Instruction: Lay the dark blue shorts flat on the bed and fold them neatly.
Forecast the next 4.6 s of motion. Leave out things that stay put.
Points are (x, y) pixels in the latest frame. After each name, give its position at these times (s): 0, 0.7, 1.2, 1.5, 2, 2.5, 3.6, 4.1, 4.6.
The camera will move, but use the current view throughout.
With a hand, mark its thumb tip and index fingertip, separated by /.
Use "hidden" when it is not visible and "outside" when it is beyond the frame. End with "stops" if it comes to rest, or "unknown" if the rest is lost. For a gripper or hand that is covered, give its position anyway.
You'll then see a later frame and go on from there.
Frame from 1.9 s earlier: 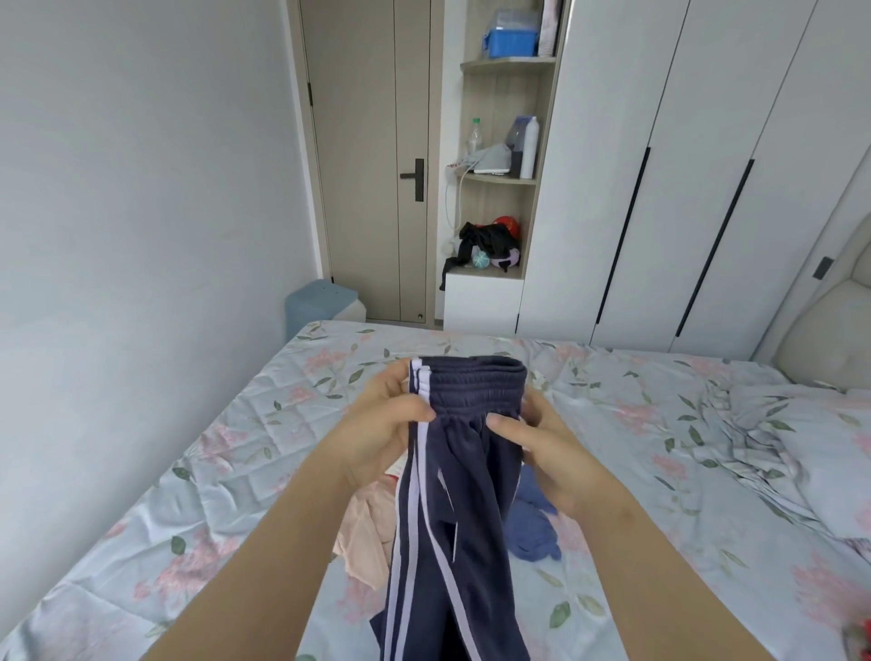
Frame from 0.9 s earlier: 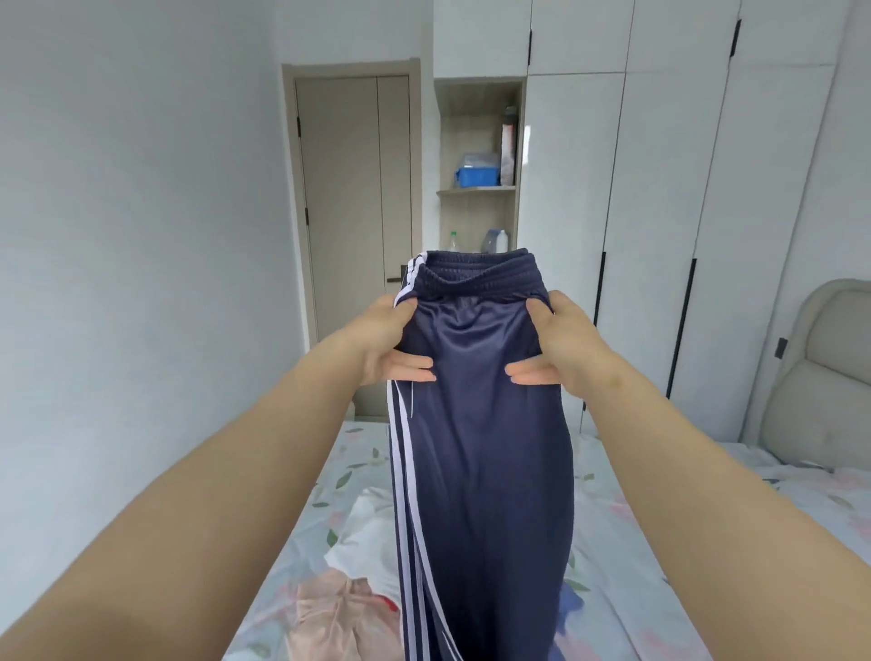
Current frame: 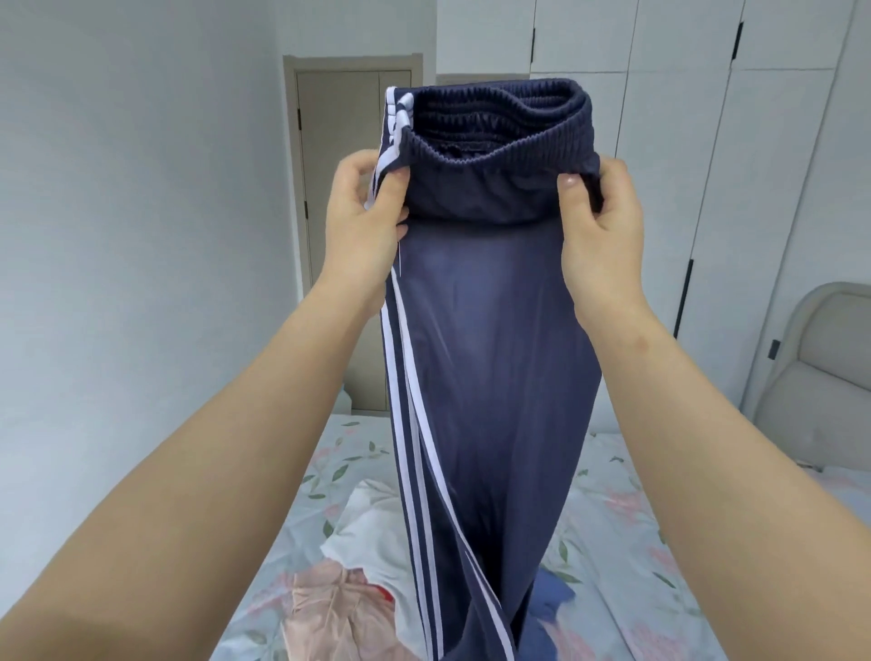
dark blue shorts with white stripes: (487, 368) (484, 528) (555, 574) (656, 491) (738, 363) (734, 533) outside outside outside
left hand: (405, 166)/(399, 168) (429, 372)/(430, 373) (526, 418)/(517, 428) (622, 324)/(623, 336) (658, 205)/(662, 227) (634, 313)/(637, 338) outside/(609, 650) outside outside
right hand: (566, 177)/(563, 179) (537, 359)/(547, 382) (634, 445)/(630, 459) (754, 348)/(737, 352) outside/(850, 216) outside outside outside outside

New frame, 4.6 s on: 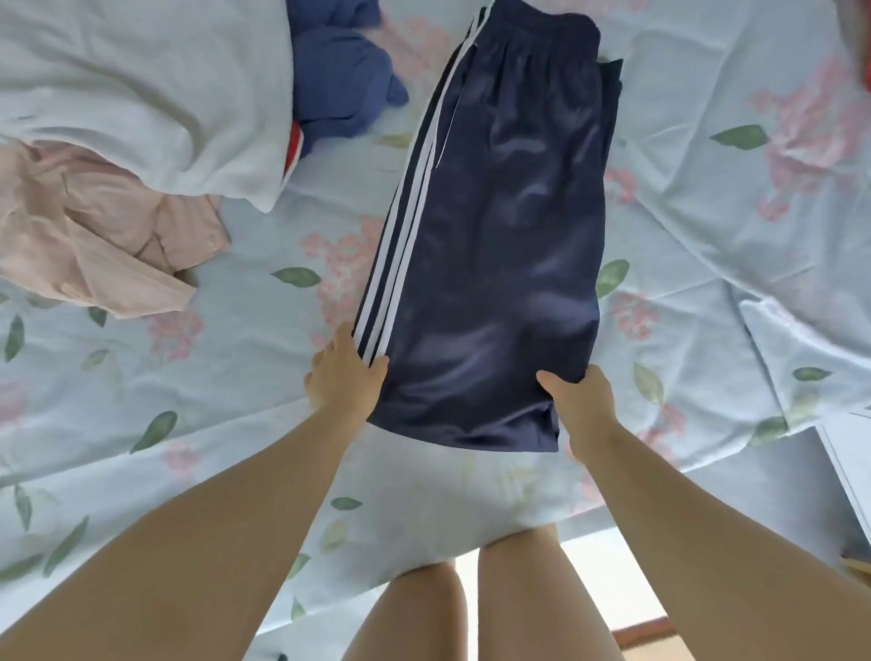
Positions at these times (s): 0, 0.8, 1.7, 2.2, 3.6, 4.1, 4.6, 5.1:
dark blue shorts with white stripes: (490, 245) (494, 262) (486, 257) (487, 312) (504, 266) (492, 289) (513, 342) (594, 305)
left hand: (377, 354)/(349, 329) (377, 411)/(384, 397) (357, 436)/(396, 400) (398, 446)/(380, 453) (442, 160)/(443, 152) (462, 262)/(439, 247) (462, 351)/(448, 322) (585, 292)/(579, 248)
right hand: (542, 374)/(553, 376) (526, 424)/(530, 417) (508, 492)/(486, 429) (507, 450)/(523, 469) (643, 180)/(647, 163) (546, 268)/(561, 271) (579, 337)/(573, 331) (762, 338)/(755, 335)

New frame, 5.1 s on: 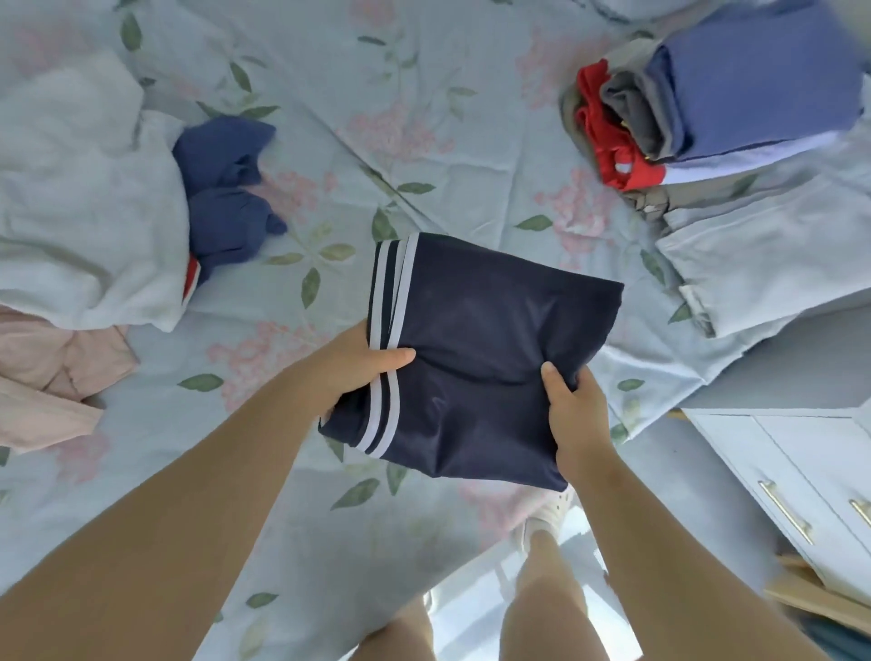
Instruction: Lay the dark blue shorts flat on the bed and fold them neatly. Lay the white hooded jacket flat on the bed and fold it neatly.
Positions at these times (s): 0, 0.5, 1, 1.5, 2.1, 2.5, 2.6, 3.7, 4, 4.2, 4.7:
dark blue shorts with white stripes: (476, 361) (700, 276) (711, 265) stops
white hooded jacket with red stripes: (84, 204) (84, 204) (84, 204) (84, 204) (84, 204) (84, 204) (84, 204) outside outside (191, 375) (274, 378)
left hand: (414, 348)/(411, 317) (755, 213)/(737, 172) (750, 246)/(751, 207) (679, 277)/(681, 235) (394, 336)/(374, 294) (242, 338)/(212, 312) (223, 335)/(188, 308) outside outside outside (81, 289)/outside
right hand: (548, 360)/(540, 358) (859, 281)/(854, 273) (820, 275)/(857, 235) (729, 284)/(732, 251) (452, 323)/(439, 296) (306, 326)/(295, 299) (293, 335)/(288, 302) (46, 277)/outside outside (98, 316)/(108, 342) outside/(9, 108)

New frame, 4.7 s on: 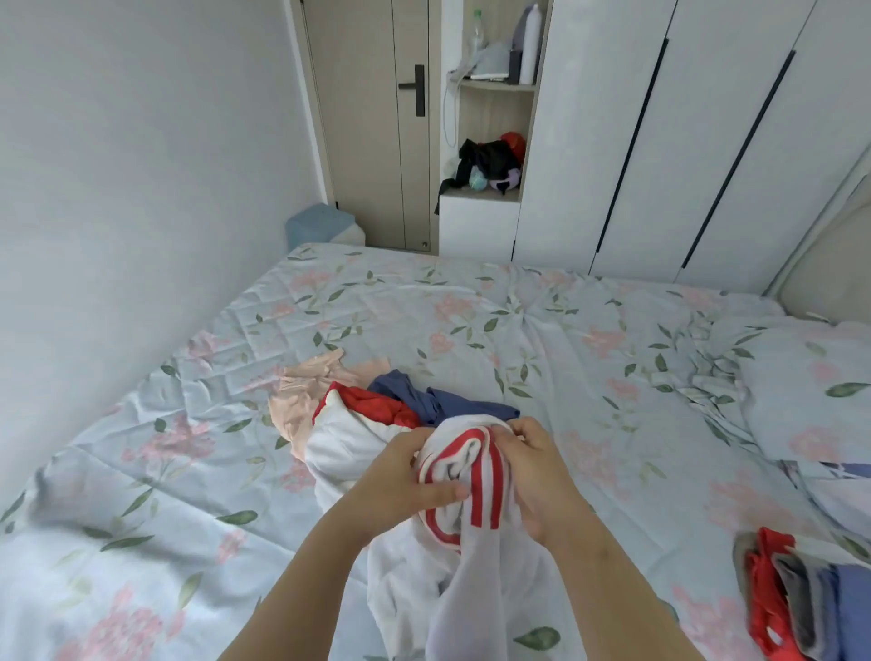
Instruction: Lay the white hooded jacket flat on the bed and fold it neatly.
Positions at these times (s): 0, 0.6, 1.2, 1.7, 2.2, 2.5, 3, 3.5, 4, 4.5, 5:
white hooded jacket with red stripes: (442, 532) (471, 494) (451, 526) (466, 526) (450, 501) (476, 512) (490, 514) (474, 432) (470, 490) (461, 489) (452, 458)
left hand: (476, 481)/(464, 443) (470, 376)/(465, 364) (450, 412)/(456, 409) (432, 431)/(428, 435) (439, 352)/(439, 325) (452, 397)/(445, 386) (473, 437)/(481, 426) (499, 252)/(507, 278) (424, 359)/(418, 376) (485, 375)/(480, 387) (411, 315)/(412, 318)
right hand: (489, 423)/(485, 431) (566, 407)/(560, 411) (485, 443)/(499, 407) (514, 434)/(507, 434) (467, 426)/(461, 432) (535, 387)/(517, 397) (581, 360)/(568, 372) (558, 319)/(572, 292) (575, 413)/(567, 407) (512, 393)/(516, 377) (539, 424)/(528, 441)

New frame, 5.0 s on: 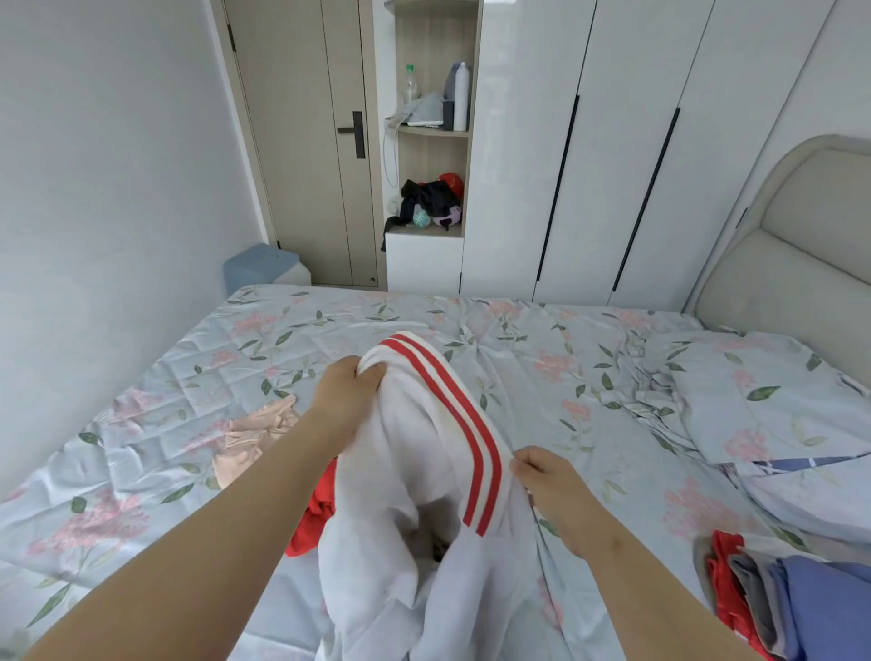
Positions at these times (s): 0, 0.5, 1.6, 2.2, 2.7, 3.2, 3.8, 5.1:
white hooded jacket with red stripes: (425, 504) (452, 539) (455, 533) (453, 500) (415, 527) (407, 490) (414, 519) (474, 412)
left hand: (375, 361)/(375, 364) (452, 407)/(436, 427) (459, 409)/(459, 430) (439, 402)/(452, 408) (383, 360)/(419, 386) (360, 339)/(408, 338) (416, 369)/(439, 397) (359, 242)/(347, 249)
right hand: (511, 461)/(502, 479) (491, 423)/(488, 422) (478, 452)/(491, 462) (504, 389)/(510, 341) (518, 514)/(501, 521) (478, 438)/(464, 466) (474, 422)/(462, 414) (542, 275)/(544, 240)

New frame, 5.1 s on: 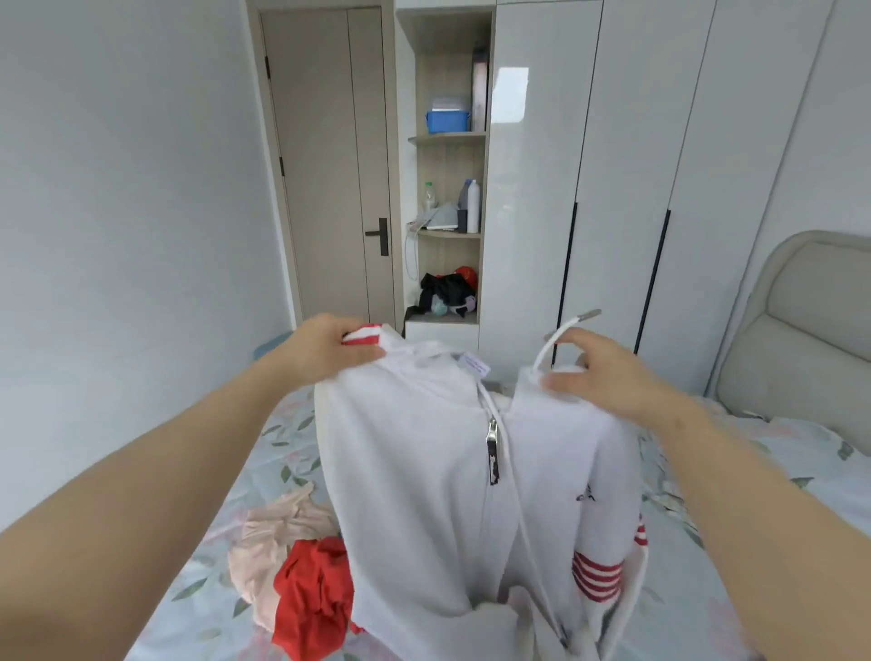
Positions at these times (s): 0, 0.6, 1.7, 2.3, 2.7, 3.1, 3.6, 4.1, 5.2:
white hooded jacket with red stripes: (483, 504) (508, 616) outside outside outside outside outside outside (539, 639)
left hand: (383, 349)/(372, 355) (378, 435)/(363, 446) (269, 350)/(269, 345) (459, 481)/(461, 474) (459, 657)/outside (491, 650)/(474, 647) (458, 595)/(459, 602) (490, 599)/(461, 588) (517, 620)/(513, 593)
right hand: (538, 377)/(538, 348) (620, 505)/(642, 513) outside (647, 529)/(649, 529) outside outside (588, 650)/(584, 652) (580, 630)/(585, 633) (563, 637)/(566, 610)

